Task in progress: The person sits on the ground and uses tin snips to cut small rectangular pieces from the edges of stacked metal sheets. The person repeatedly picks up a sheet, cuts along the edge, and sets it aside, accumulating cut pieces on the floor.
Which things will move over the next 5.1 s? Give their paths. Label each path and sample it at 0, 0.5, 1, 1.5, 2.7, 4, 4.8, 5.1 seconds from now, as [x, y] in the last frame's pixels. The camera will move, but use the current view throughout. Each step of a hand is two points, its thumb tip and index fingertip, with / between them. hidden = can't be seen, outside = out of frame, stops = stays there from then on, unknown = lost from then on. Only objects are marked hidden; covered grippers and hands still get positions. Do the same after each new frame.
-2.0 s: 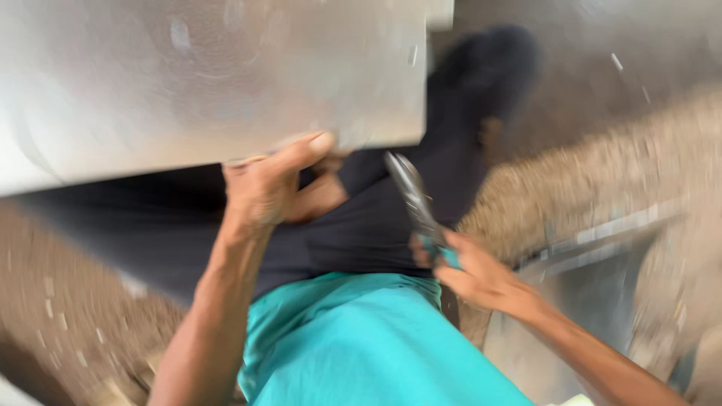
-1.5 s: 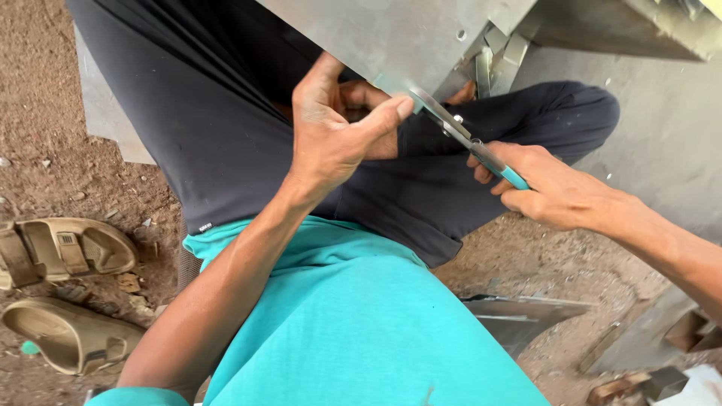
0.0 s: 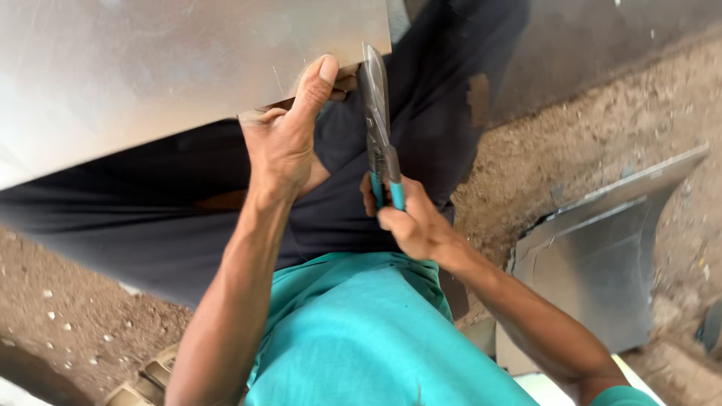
teal-handled tin snips: [380, 135] [376, 146] [374, 143] [361, 131] [370, 130] [294, 148] [305, 133] [329, 133]
large metal sheet: [180, 62] [182, 89] [178, 102] [174, 80] [174, 73] [128, 137] [102, 130] [97, 138]
left hand: [329, 76]/[332, 66] [295, 93]/[291, 79] [278, 105]/[282, 91] [329, 84]/[329, 73] [344, 70]/[345, 60] [205, 133]/[229, 111] [289, 87]/[288, 71] [265, 52]/[280, 63]
right hand: [386, 217]/[369, 198] [383, 225]/[372, 207] [423, 199]/[417, 194] [344, 222]/[336, 208] [355, 228]/[343, 205] [403, 186]/[386, 170] [310, 222]/[307, 216] [397, 176]/[403, 163]

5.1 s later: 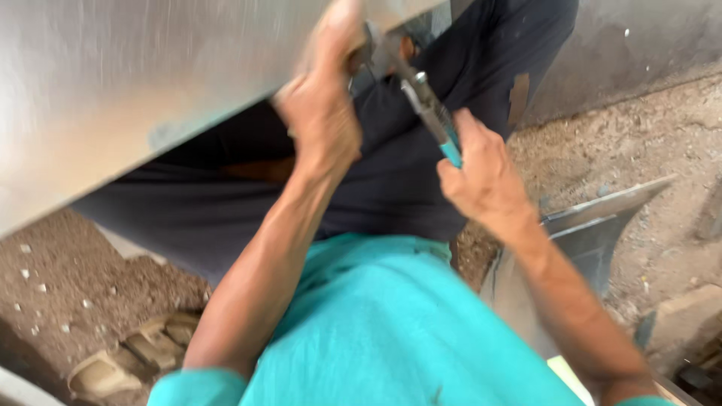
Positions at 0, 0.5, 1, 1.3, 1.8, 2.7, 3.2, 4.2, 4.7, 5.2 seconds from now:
teal-handled tin snips: [426, 104] [396, 131] [285, 160] [224, 165] [254, 134] [398, 154] [392, 186] stops
large metal sheet: [158, 73] [167, 57] [61, 143] [50, 166] [29, 176] [71, 136] [34, 161] [244, 55] [233, 29] outside
small dark notched metal gauge: [519, 99] [519, 99] [519, 99] [519, 99] [519, 99] [519, 99] [525, 96] [455, 52] [450, 48] [422, 137]
left hand: [356, 13]/[358, 29] outside [101, 161]/[100, 136] [98, 190]/[111, 167] [150, 140]/[163, 121] [254, 49]/[265, 41] [297, 87]/[257, 55] [355, 111]/[354, 159] [357, 108]/[364, 141] [352, 108]/[359, 136]
right hand: [443, 163]/[448, 151] [410, 188]/[404, 187] [376, 195]/[347, 174] [330, 184]/[309, 169] [341, 181]/[327, 170] [444, 185]/[448, 166] [503, 103]/[538, 87] [468, 55]/[474, 47] [470, 67]/[458, 57] [470, 128]/[458, 126]

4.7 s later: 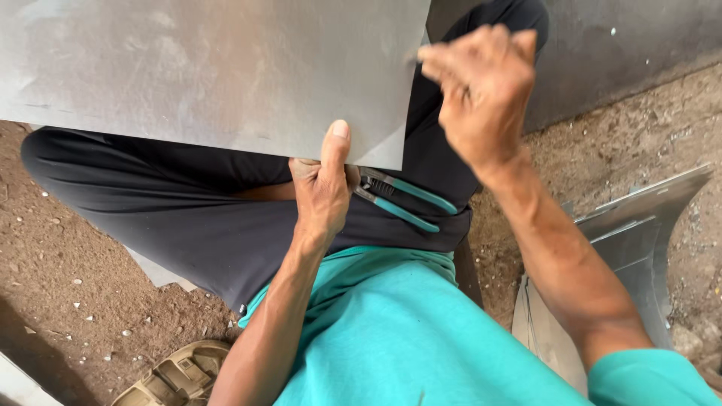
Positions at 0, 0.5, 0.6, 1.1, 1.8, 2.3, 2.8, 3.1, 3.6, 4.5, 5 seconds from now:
teal-handled tin snips: [389, 192] [389, 192] [389, 192] [389, 192] [389, 192] [368, 185] [468, 186] [463, 163] [456, 144] [365, 180] [296, 174]
large metal sheet: [226, 68] [198, 43] [220, 67] [209, 67] [213, 68] [253, 79] [340, 41] [366, 36] [397, 17] [163, 125] [168, 126]
small dark notched metal gauge: [415, 59] [404, 141] [491, 37] [433, 17] [450, 96] [458, 137] stops
left hand: [338, 120]/[351, 151] [336, 123]/[348, 148] [338, 124]/[348, 154] [343, 123]/[346, 168] [345, 118]/[350, 144] [297, 87]/[308, 97] [448, 71]/[448, 74] [438, 79]/[432, 80] [439, 82]/[435, 81] [169, 153]/[166, 147] [224, 174]/[231, 173]
right hand: [433, 71]/[418, 63] [440, 122]/[429, 123] [486, 68]/[465, 68] [440, 27]/[442, 10] [448, 154]/[429, 154] [391, 221]/[418, 198] [464, 249]/[451, 233] [460, 235]/[431, 203] [450, 219]/[430, 197] [420, 215]/[402, 206] [366, 213]/[333, 190]

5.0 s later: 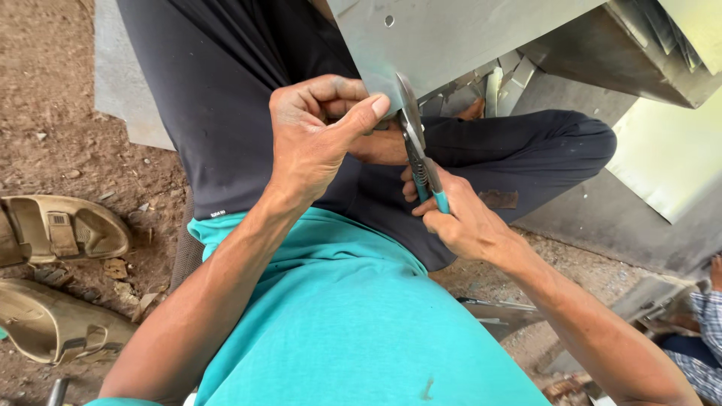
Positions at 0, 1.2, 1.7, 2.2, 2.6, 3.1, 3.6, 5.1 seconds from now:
teal-handled tin snips: [417, 149] [404, 107] [471, 203] [485, 168] [486, 162] [429, 100] [421, 69] [463, 194]
large metal sheet: [440, 36] outside outside outside outside outside outside [591, 71]
left hand: [381, 101]/[378, 102] [385, 112]/[371, 118] [378, 93]/[364, 41] [421, 132]/[388, 30] [430, 107]/[392, 53] [283, 12]/outside [280, 27]/[288, 2] [531, 161]/[525, 153]
right hand: [430, 221]/[405, 177] [425, 173]/[417, 163] [471, 236]/[470, 234] [484, 214]/[484, 211] [488, 212]/[485, 209] [456, 176]/[427, 142] [463, 124]/[448, 114] [451, 231]/[444, 219]

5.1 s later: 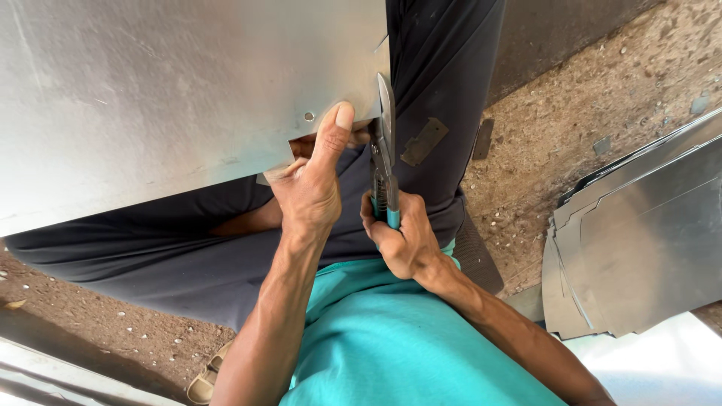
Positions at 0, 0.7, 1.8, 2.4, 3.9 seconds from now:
teal-handled tin snips: [384, 156] [339, 156] [277, 185] [299, 181] [368, 203]
large metal sheet: [180, 90] outside [0, 252] [24, 253] outside
left hand: [344, 119]/[342, 107] [162, 217]/[159, 204] [128, 270]/[99, 240] [174, 249]/[149, 223] unknown
right hand: [374, 226]/[363, 218] [381, 203]/[379, 192] [313, 258]/[301, 235] [341, 255]/[344, 237] [515, 76]/[512, 65]

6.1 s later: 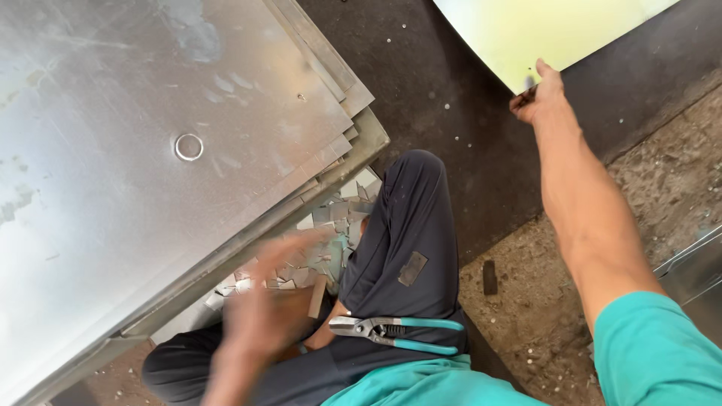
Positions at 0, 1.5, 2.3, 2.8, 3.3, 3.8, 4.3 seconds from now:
large metal sheet: [541, 28] [635, 112] [580, 121] [659, 115] [437, 83] [198, 235] [199, 282]
left hand: [310, 298]/[311, 251] [593, 42]/[579, 74] [442, 16]/[452, 21] unknown
right hand: [539, 53]/[529, 68] [647, 295]/[635, 291] [633, 315]/[622, 315] [636, 326]/[620, 323] [550, 274]/[548, 267] [514, 192]/[512, 179] [416, 297]/[404, 279]

